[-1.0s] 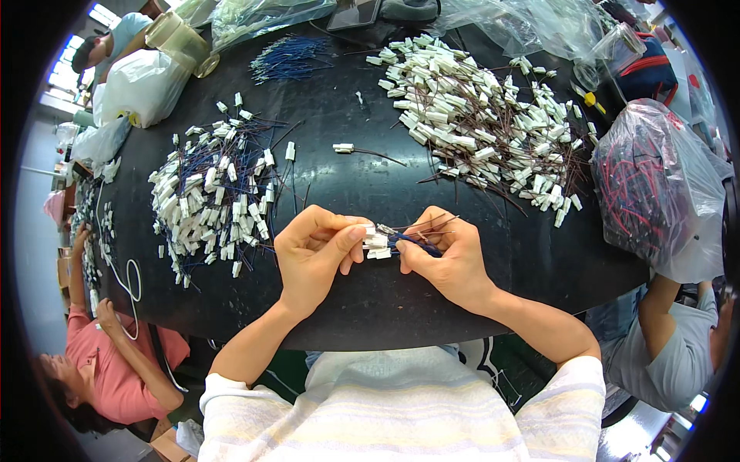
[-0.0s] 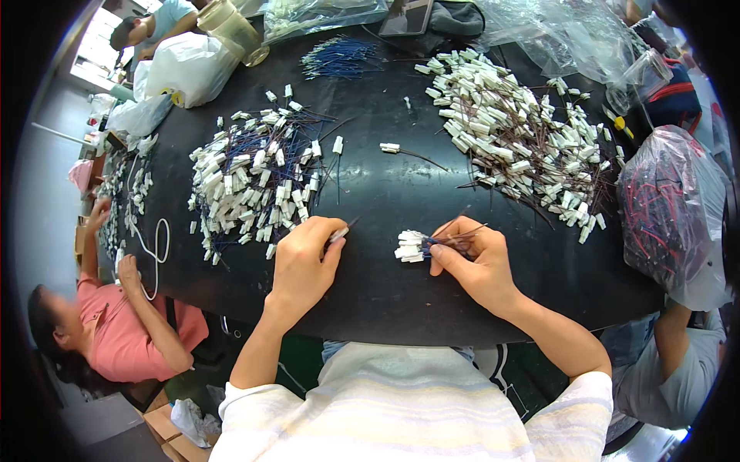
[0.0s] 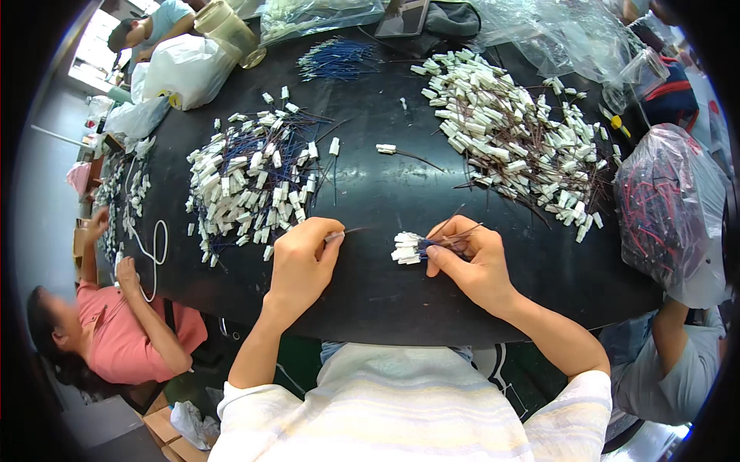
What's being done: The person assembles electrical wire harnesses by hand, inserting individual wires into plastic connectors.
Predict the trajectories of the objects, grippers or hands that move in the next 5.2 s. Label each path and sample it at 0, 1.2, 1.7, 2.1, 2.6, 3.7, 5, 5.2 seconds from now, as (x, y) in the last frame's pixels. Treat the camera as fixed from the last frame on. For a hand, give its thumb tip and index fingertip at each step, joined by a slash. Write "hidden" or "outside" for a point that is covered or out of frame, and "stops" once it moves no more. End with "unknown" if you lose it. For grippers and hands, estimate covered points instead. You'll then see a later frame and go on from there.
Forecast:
bunch of white connectors with blue and brown wires: (420, 247) (419, 247) (418, 256) (421, 249) (426, 233) (424, 241) stops
single white connector with brown wire: (334, 236) (399, 237) (409, 244) (408, 236) (398, 205) (407, 235) (397, 214) (401, 221)
left hand: (339, 240)/(338, 230) (395, 243)/(400, 232) (406, 251)/(407, 246) (398, 244)/(406, 232) (387, 211)/(389, 203) (398, 239)/(402, 233) (394, 216)/(400, 208) (394, 222)/(403, 217)
right hand: (433, 250)/(435, 246) (431, 251)/(435, 244) (428, 255)/(432, 250) (431, 247)/(434, 245) (439, 233)/(442, 234) stops

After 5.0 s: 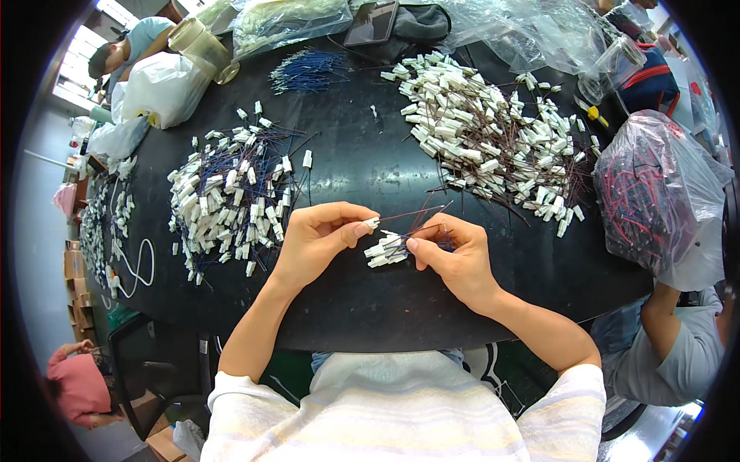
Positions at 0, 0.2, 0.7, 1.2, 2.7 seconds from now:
single white connector with brown wire: (371, 223) (376, 230) (388, 245) hidden (377, 209)
left hand: (368, 226)/(374, 217) (368, 232)/(377, 226) (378, 247)/(388, 238) (403, 262)/(413, 200) (377, 215)/(383, 201)
right hand: (412, 243)/(411, 246) (411, 243)/(413, 247) (411, 247)/(409, 248) (407, 247)/(403, 245) (415, 231)/(414, 230)

